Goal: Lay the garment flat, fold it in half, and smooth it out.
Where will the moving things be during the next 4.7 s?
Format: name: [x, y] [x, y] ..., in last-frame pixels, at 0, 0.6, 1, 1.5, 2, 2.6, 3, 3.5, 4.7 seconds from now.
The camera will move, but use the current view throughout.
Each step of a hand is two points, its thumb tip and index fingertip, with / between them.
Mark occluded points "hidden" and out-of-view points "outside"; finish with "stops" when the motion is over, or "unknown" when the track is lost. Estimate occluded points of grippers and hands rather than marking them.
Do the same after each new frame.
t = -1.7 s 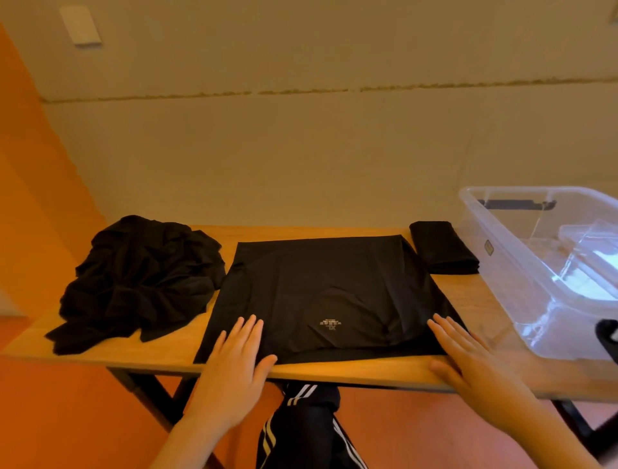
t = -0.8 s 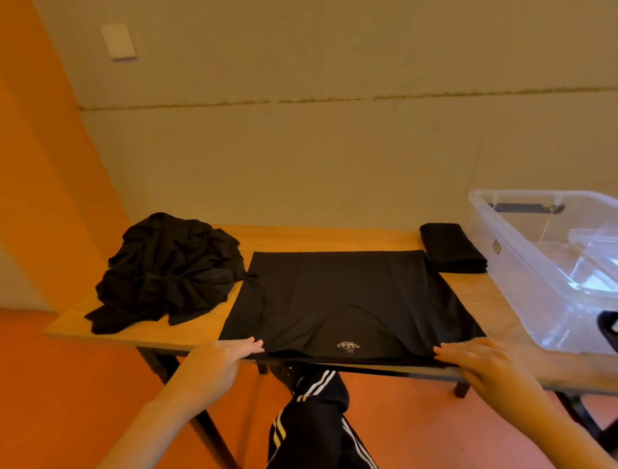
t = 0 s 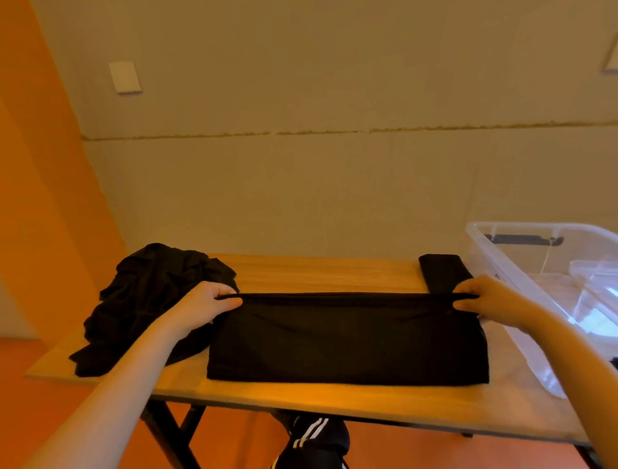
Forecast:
black sleeveless shirt: [348, 338] [336, 333] [342, 334] [355, 355] [359, 357] [365, 357] [364, 353] [376, 342] [366, 308]
left hand: [242, 297]/[246, 305] [241, 291]/[240, 290] [309, 318]/[297, 295] [302, 344]/[286, 316] [263, 329]/[242, 307] [282, 318]/[277, 298] [314, 328]/[286, 307] [311, 301]/[287, 282] [429, 358]/[401, 321]
right hand: [453, 304]/[453, 310] [431, 296]/[437, 285] [373, 322]/[376, 298] [420, 351]/[436, 321] [443, 347]/[461, 318] [444, 340]/[459, 314] [421, 335]/[407, 309] [454, 345]/[446, 321] [459, 362]/[428, 325]

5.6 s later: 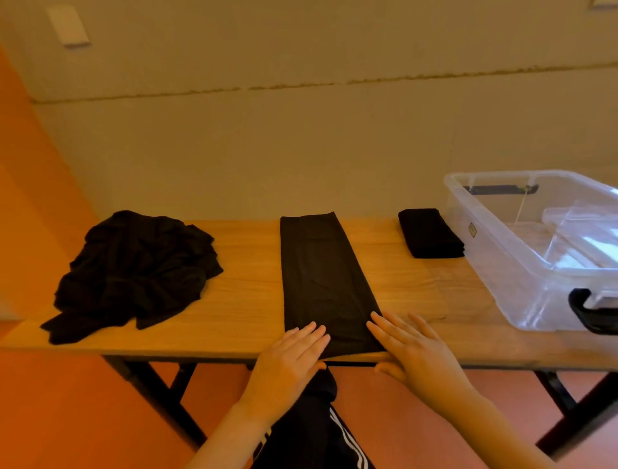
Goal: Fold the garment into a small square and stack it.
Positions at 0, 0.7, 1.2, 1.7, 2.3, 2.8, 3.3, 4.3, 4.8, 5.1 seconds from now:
black sleeveless shirt: [323, 282] [335, 297] [339, 297] [340, 295] [340, 299] [341, 298] [341, 295] [345, 297] [348, 302] [348, 303]
left hand: [322, 362]/[331, 343] [305, 313]/[314, 312] [315, 304]/[324, 305] [310, 302]/[326, 300] [321, 310]/[329, 298] [308, 299]/[317, 307] [304, 292]/[310, 290] [304, 232]/[313, 232] [305, 250]/[307, 242] [303, 251]/[305, 243]
right hand: [370, 359]/[370, 331] [386, 310]/[371, 296] [390, 315]/[381, 298] [386, 309]/[378, 303] [378, 320]/[368, 294] [383, 306]/[379, 314] [388, 284]/[380, 278] [366, 229]/[358, 232] [364, 247]/[361, 241] [366, 250]/[362, 240]

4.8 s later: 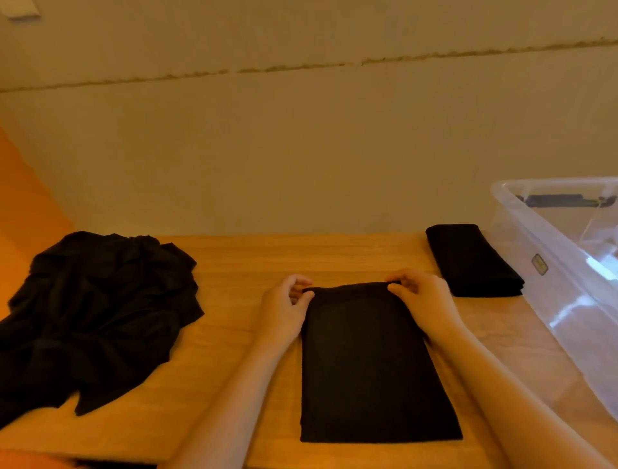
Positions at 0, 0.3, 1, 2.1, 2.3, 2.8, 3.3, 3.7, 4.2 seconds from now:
black sleeveless shirt: [369, 363] [369, 363] [369, 365] [369, 381] [380, 411] [381, 371] [375, 369] [377, 380] [371, 374]
left hand: [311, 287]/[313, 278] [308, 288]/[311, 278] [341, 302]/[345, 284] outside/[358, 429] outside [330, 329]/[326, 323] [323, 333]/[313, 341] [378, 352]/[376, 321] [358, 348]/[346, 320]
right hand: [389, 283]/[384, 274] [392, 286]/[385, 273] [373, 299]/[363, 279] outside/[399, 417] outside [435, 343]/[427, 347] [426, 341]/[430, 343] [371, 346]/[361, 318] [386, 357]/[407, 318]

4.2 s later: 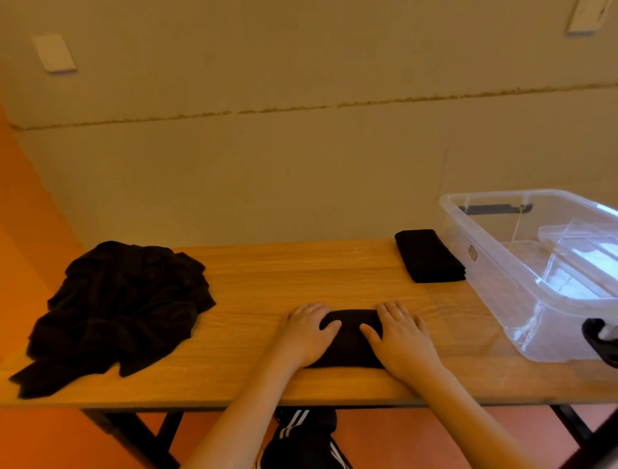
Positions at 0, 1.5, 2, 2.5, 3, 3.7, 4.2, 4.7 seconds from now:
black sleeveless shirt: [350, 338] [376, 341] [397, 318] [406, 262] [430, 241] [434, 241] [434, 243] [429, 252]
left hand: [339, 317]/[330, 301] [357, 296]/[339, 298] [382, 273]/[388, 260] [381, 228]/[387, 222] [418, 206]/[413, 213] [419, 242]/[412, 218] [422, 249]/[414, 226] [246, 304]/[228, 282]
right hand: [360, 320]/[376, 296] [420, 391]/[393, 328] [394, 311]/[390, 267] [431, 277]/[417, 275] [454, 259]/[454, 260] [419, 262]/[444, 251] [426, 262]/[451, 252] [342, 284]/[347, 258]

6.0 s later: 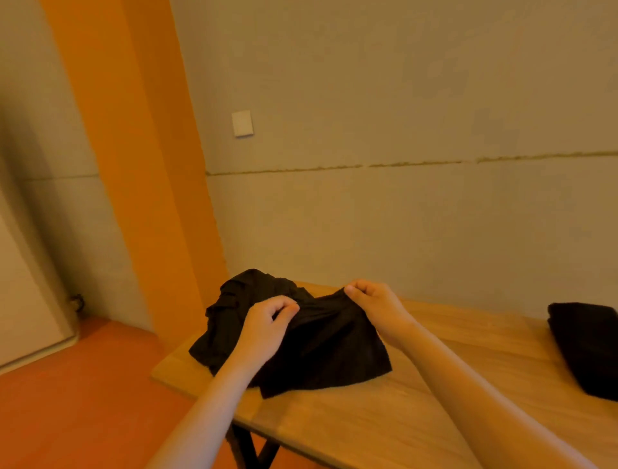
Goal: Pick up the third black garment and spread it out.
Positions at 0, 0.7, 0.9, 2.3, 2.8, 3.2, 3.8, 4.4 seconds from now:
black sleeveless shirt: [314, 346] [355, 282] [357, 270] [454, 300] [451, 303] [455, 297] [459, 302] [435, 290]
left hand: [296, 303]/[305, 313] [346, 182]/[354, 196] [353, 135]/[360, 151] [379, 194]/[384, 207] [383, 213]/[375, 213] [375, 165]/[366, 177] [354, 185]/[358, 203] [309, 169]/[317, 170]
right hand: [343, 288]/[337, 301] [454, 205]/[465, 227] [469, 225]/[473, 230] outside outside outside outside outside

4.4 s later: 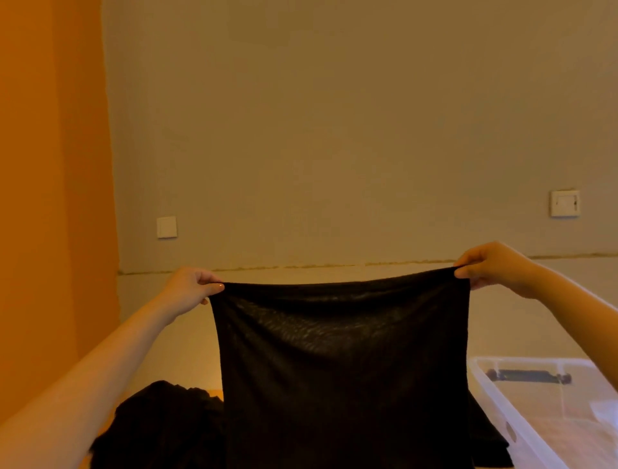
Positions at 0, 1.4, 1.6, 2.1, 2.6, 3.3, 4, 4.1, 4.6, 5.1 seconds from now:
black sleeveless shirt: [346, 382] [340, 284] [345, 295] [342, 296] [349, 263] [339, 432] outside outside outside outside
left hand: [221, 285]/[227, 287] [216, 181]/[223, 181] [222, 188]/[228, 188] [255, 218]/[260, 221] [239, 206]/[247, 206] [193, 411]/[208, 408] outside outside outside [171, 459]/[188, 454]
right hand: [456, 274]/[452, 274] [461, 169]/[457, 172] [460, 175]/[457, 179] [430, 218]/[429, 222] [452, 182]/[448, 178] [499, 436]/[480, 427] outside outside outside outside/[503, 466]

